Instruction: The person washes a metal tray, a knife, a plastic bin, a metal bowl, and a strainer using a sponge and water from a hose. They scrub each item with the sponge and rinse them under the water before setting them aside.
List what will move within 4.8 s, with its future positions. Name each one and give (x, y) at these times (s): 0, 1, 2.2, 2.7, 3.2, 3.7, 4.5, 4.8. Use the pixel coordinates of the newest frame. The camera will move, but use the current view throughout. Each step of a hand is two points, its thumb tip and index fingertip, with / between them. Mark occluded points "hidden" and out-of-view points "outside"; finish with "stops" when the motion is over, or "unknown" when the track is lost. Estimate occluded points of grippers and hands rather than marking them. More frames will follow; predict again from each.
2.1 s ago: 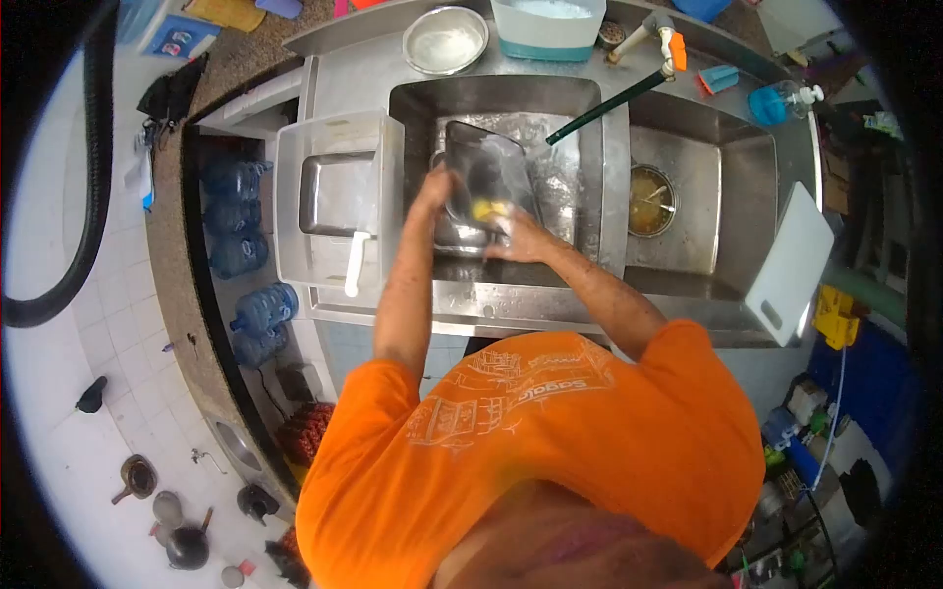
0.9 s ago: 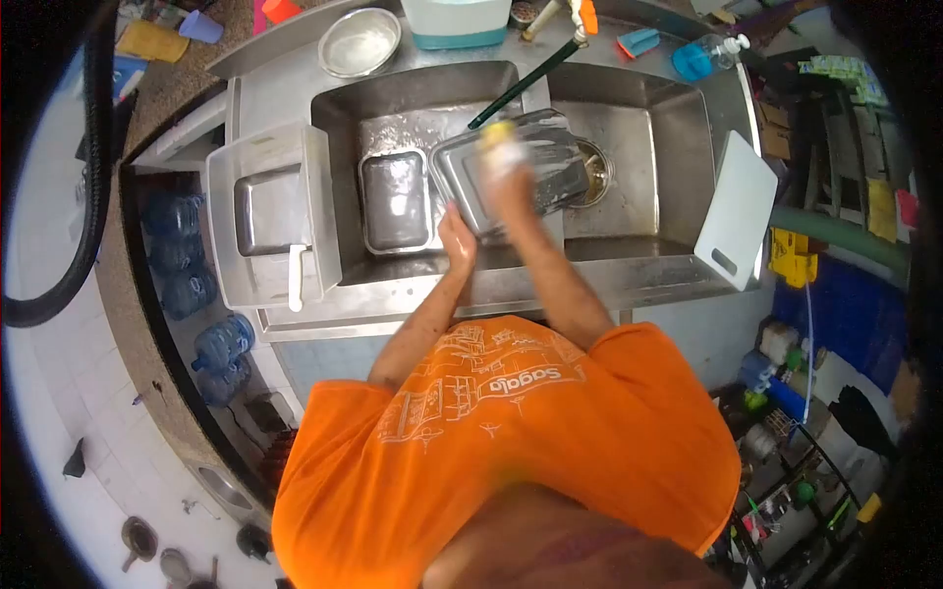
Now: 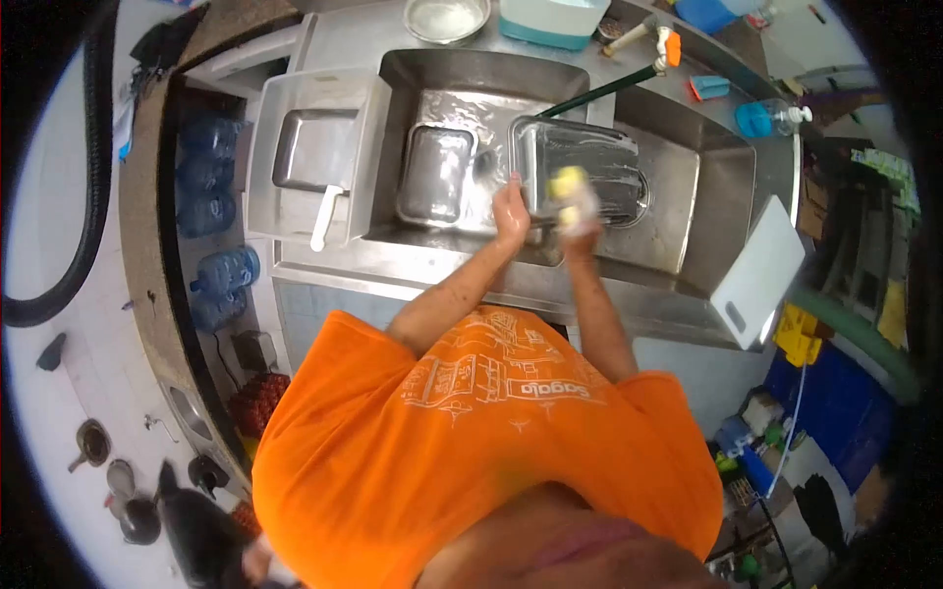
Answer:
rectangular steel tray: (576, 171) (514, 143) (455, 174) (433, 170) stops
large white-handled knife: (333, 183) (333, 183) (333, 183) (333, 183) (338, 169) (476, 183) (493, 142) (489, 141)
yellow sponge cloth: (567, 191) (571, 199) (536, 239) (579, 18) outside outside (554, 126) (552, 128)
left hand: (509, 175)/(518, 199) (443, 178)/(444, 164) (420, 196)/(411, 186) (443, 188)/(427, 166) (325, 207)/(324, 210) (463, 211)/(456, 217) (484, 159)/(495, 162) (480, 155)/(494, 159)
right hand: (568, 202)/(574, 187) (553, 192)/(558, 188) (532, 232)/(540, 226) (586, 5)/outside (548, 11)/(550, 4) outside (548, 113)/(563, 112) (550, 118)/(569, 114)

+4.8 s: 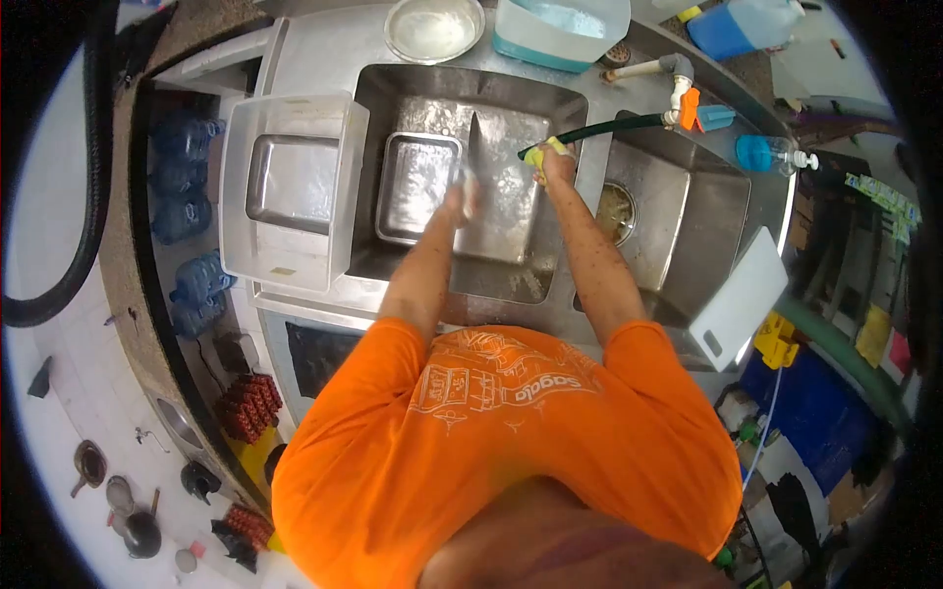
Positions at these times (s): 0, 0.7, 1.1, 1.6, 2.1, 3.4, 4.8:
large white-handled knife: (473, 162) (475, 160) (471, 161) (477, 156) (476, 164) (468, 169) (458, 179)
yellow sponge cloth: (542, 155) (541, 145) (543, 140) (539, 171) (495, 197) (467, 216) (447, 202)
left hand: (464, 178)/(478, 184) (477, 174)/(487, 189) (472, 174)/(484, 189) (481, 169)/(494, 178) (492, 188)/(503, 193) (458, 241)/(459, 237) (442, 254)/(433, 253)
right hand: (540, 145)/(561, 140) (534, 137)/(553, 134) (536, 129)/(553, 130) (530, 162)/(542, 162) (486, 200)/(497, 200) (473, 230)/(459, 211) (431, 209)/(443, 195)

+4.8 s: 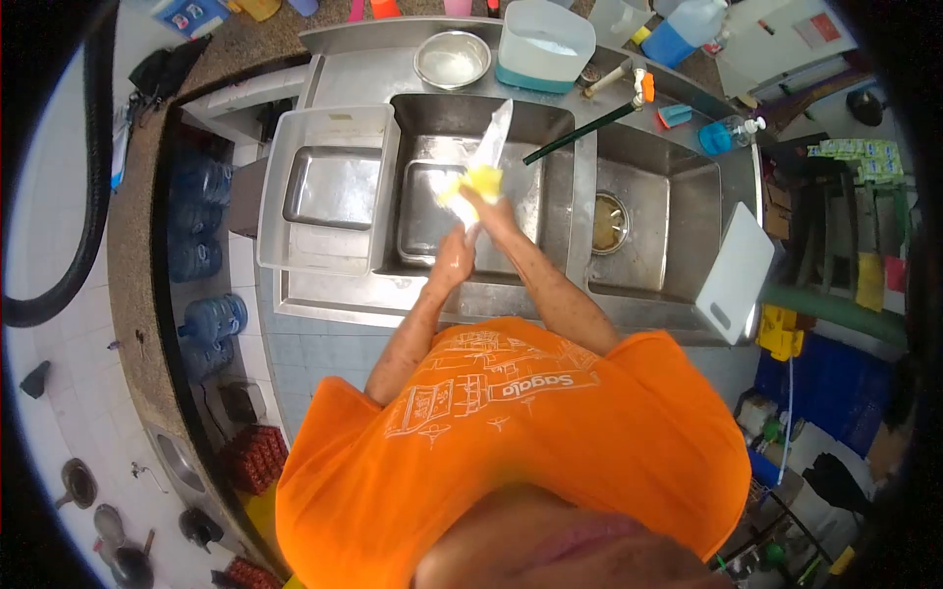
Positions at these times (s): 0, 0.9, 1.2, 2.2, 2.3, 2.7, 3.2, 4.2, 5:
large white-handled knife: (485, 165) (492, 189) (495, 199) (501, 198) (501, 197) (530, 197) (553, 227) (574, 221) (573, 224)
yellow sponge cloth: (477, 184) (511, 133) (525, 115) (534, 113) (568, 108) (612, 190) (574, 194) (556, 215) (539, 238)
left hand: (476, 225)/(466, 233) (490, 242)/(482, 242) (490, 250)/(484, 248) (492, 244)/(483, 243) (487, 250)/(479, 254) (518, 240)/(514, 253) (540, 243)/(533, 254) (544, 245)/(531, 257) (552, 253)/(538, 253)
right hand: (466, 187)/(472, 182) (520, 136)/(521, 128) (532, 120)/(531, 110) (541, 111)/(543, 108) (568, 104)/(570, 104) (623, 195)/(628, 183) (588, 202)/(593, 195) (573, 230)/(576, 225) (555, 242)/(555, 230)

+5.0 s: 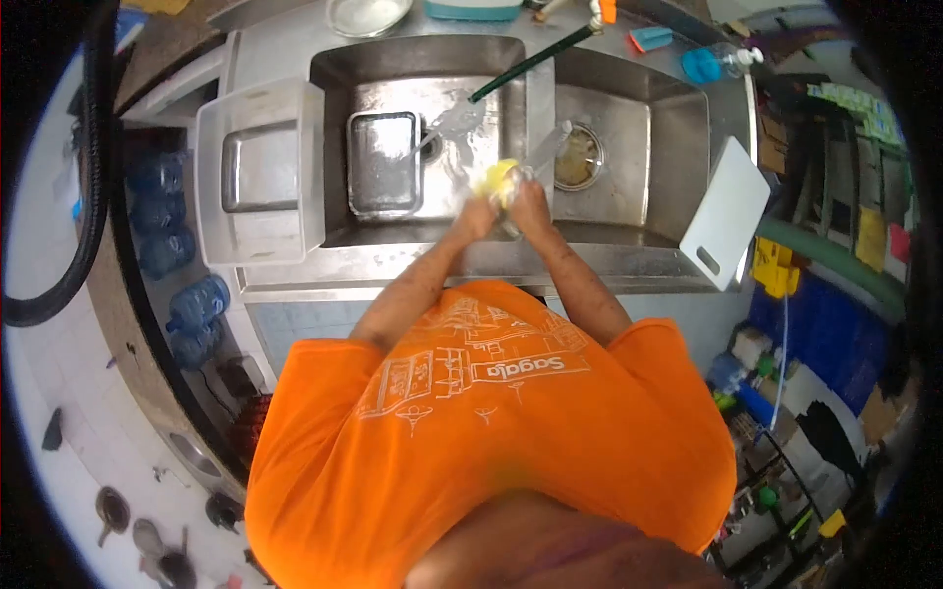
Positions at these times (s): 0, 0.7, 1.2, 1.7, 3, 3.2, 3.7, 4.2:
rectangular steel tray: (261, 168) (261, 168) (261, 168) (274, 159) (440, 146) (446, 132) (438, 116) (430, 116)
large white-handled knife: (533, 163) (376, 120) (379, 158) stops
yellow sponge cloth: (498, 180) (577, 167) (591, 209) (546, 181) outside stops
left hand: (506, 202)/(493, 202) (385, 186)/(372, 172) (401, 206)/(378, 193) (260, 188)/(260, 203) (405, 148)/(401, 152) (411, 126)/(407, 124) (410, 110)/(403, 110) (417, 118)/(406, 118)
right hand: (509, 189)/(509, 175) (591, 174)/(597, 168) (597, 221)/(605, 211) (552, 196)/(559, 185) (469, 146)/(482, 130) (476, 152)/(488, 145) (433, 150)/(448, 127) (427, 117)/(433, 98)

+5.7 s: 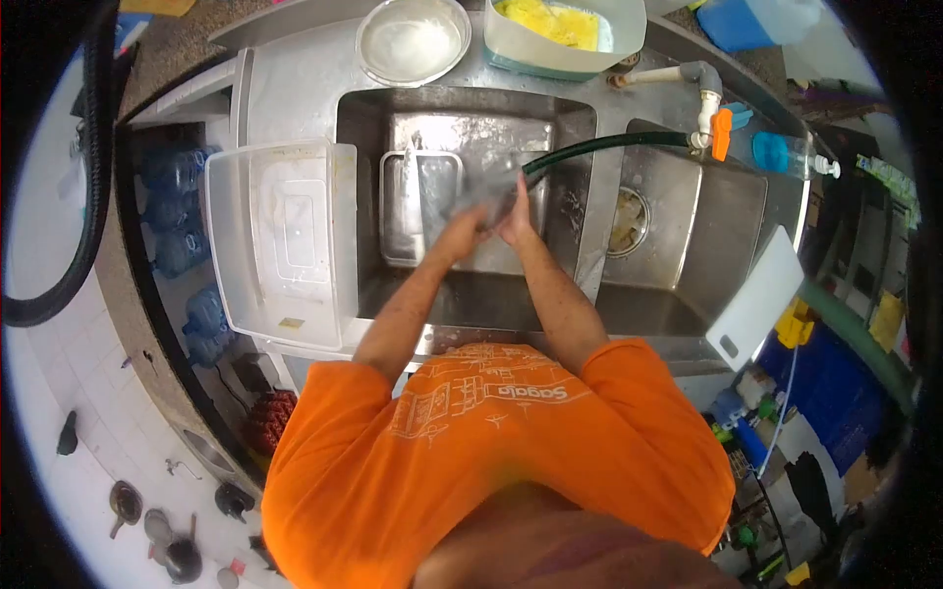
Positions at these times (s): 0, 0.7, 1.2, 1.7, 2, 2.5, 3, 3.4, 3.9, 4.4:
rectangular steel tray: (488, 196) (512, 160) (513, 158) (501, 172) (499, 163) (470, 167) (479, 190) (478, 207) (495, 209) (421, 242)
yellow sponge cloth: (550, 21) (550, 21) (550, 21) (550, 21) (550, 21) (550, 21) (550, 21) (550, 21) (550, 21) (528, 13)
left hand: (488, 232)/(486, 208) (468, 219)/(463, 213) (477, 182)/(484, 180) (461, 195)/(453, 185) (455, 190)/(446, 170) (447, 216)/(432, 200) (456, 213)/(423, 202) (466, 208)/(449, 168) (475, 201)/(482, 171) (381, 285)/(363, 253)
right hand: (520, 179)/(496, 185) (522, 196)/(530, 184) (526, 195)/(532, 187) (529, 184)/(526, 179) (515, 184)/(515, 181) (469, 218)/(473, 209) (499, 222)/(502, 218) (535, 172)/(528, 158) (523, 165)/(523, 148) (528, 34)/(532, 12)

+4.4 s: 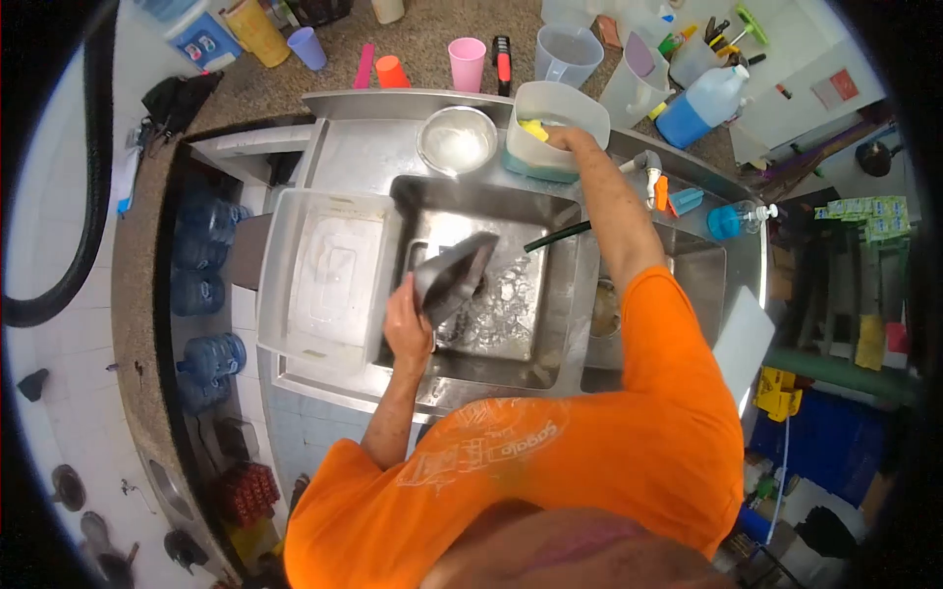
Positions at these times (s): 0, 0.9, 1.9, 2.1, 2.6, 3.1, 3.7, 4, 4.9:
rectangular steel tray: (454, 277) (564, 320) (575, 305) (568, 302) (550, 291) (503, 271) (493, 288) (478, 322) (537, 313)
yellow sponge cloth: (535, 131) (589, 295) (534, 333) (551, 336) (567, 325) (509, 312) (546, 229) (511, 267) (558, 230)
left hand: (415, 311)/(410, 276) (517, 311)/(508, 302) (529, 276)/(517, 267) (524, 274)/(514, 268) (543, 329)/(537, 312) (489, 304)/(484, 283) (464, 306)/(470, 277) (476, 274)/(469, 245) (487, 299)/(484, 293)
right hand: (534, 146)/(538, 130) (572, 304)/(586, 288) (538, 335)/(532, 321) (561, 357)/(558, 341) (575, 330)/(565, 313) (505, 295)/(505, 283) (526, 225)/(528, 222) (504, 253)/(504, 252) (544, 230)/(552, 233)

